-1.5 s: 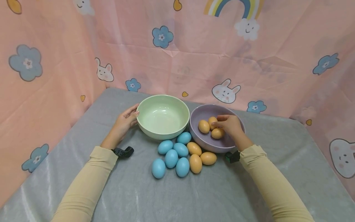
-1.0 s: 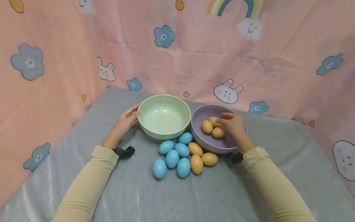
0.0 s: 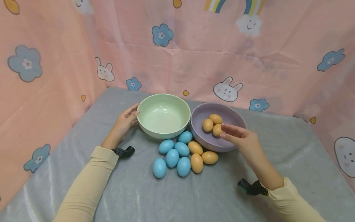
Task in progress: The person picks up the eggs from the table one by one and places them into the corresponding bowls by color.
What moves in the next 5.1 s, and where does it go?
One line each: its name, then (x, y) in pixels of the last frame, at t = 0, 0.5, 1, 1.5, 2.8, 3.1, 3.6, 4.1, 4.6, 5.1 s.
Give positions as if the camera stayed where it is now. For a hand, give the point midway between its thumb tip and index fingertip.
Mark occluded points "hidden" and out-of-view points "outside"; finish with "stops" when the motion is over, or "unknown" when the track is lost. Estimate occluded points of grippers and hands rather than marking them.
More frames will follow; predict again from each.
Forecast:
right hand: (226, 128) (228, 144) (227, 156) (226, 159) (220, 157) (219, 158) (218, 157) (216, 157) (220, 157) (221, 156)

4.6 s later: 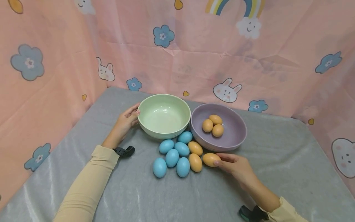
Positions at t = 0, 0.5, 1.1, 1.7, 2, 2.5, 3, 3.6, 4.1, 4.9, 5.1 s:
orange egg: (211, 160) (212, 160) (210, 150) (214, 134) (214, 131) (212, 129) (209, 132) (208, 133) stops
right hand: (219, 157) (220, 156) (218, 147) (223, 131) (221, 128) (219, 126) (216, 129) (214, 130) (213, 132) stops

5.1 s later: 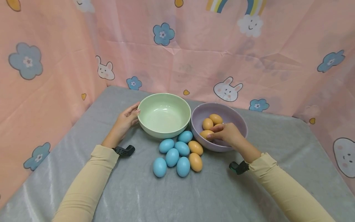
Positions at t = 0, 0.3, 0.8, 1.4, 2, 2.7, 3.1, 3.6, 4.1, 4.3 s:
right hand: (213, 133) (213, 132) (214, 131) (217, 130) (214, 146) (210, 154) (208, 157) (204, 159) (202, 161) (201, 161)

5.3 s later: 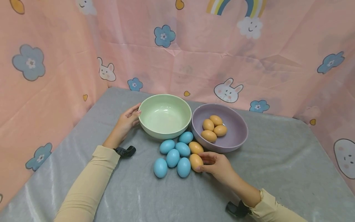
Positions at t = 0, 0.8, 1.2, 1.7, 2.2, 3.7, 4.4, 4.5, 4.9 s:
orange egg: (196, 163) (200, 156) (203, 152) (207, 140) (208, 129) (203, 123) (203, 125) stops
right hand: (202, 160) (206, 154) (207, 149) (213, 137) (214, 127) (209, 121) (208, 123) stops

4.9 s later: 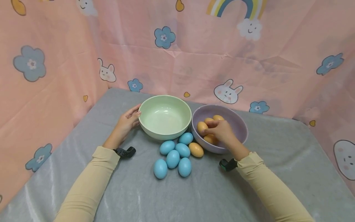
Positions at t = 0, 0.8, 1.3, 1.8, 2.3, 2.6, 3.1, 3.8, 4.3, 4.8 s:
right hand: (208, 126) (211, 123) (212, 132) (207, 152) (209, 158) (210, 156) (209, 154) (207, 154) (203, 152) (199, 151)

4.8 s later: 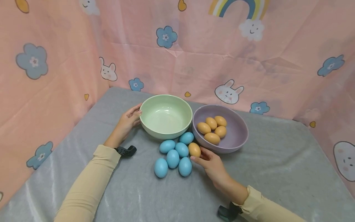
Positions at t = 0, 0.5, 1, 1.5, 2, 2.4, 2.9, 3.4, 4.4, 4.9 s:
orange egg: (195, 150) (193, 151) (195, 152) (197, 150) (209, 136) (222, 129) (233, 124) (233, 125) (228, 129) (227, 129)
right hand: (200, 151) (200, 149) (201, 150) (204, 148) (218, 135) (230, 127) (241, 122) (239, 124) (233, 127) (232, 129)

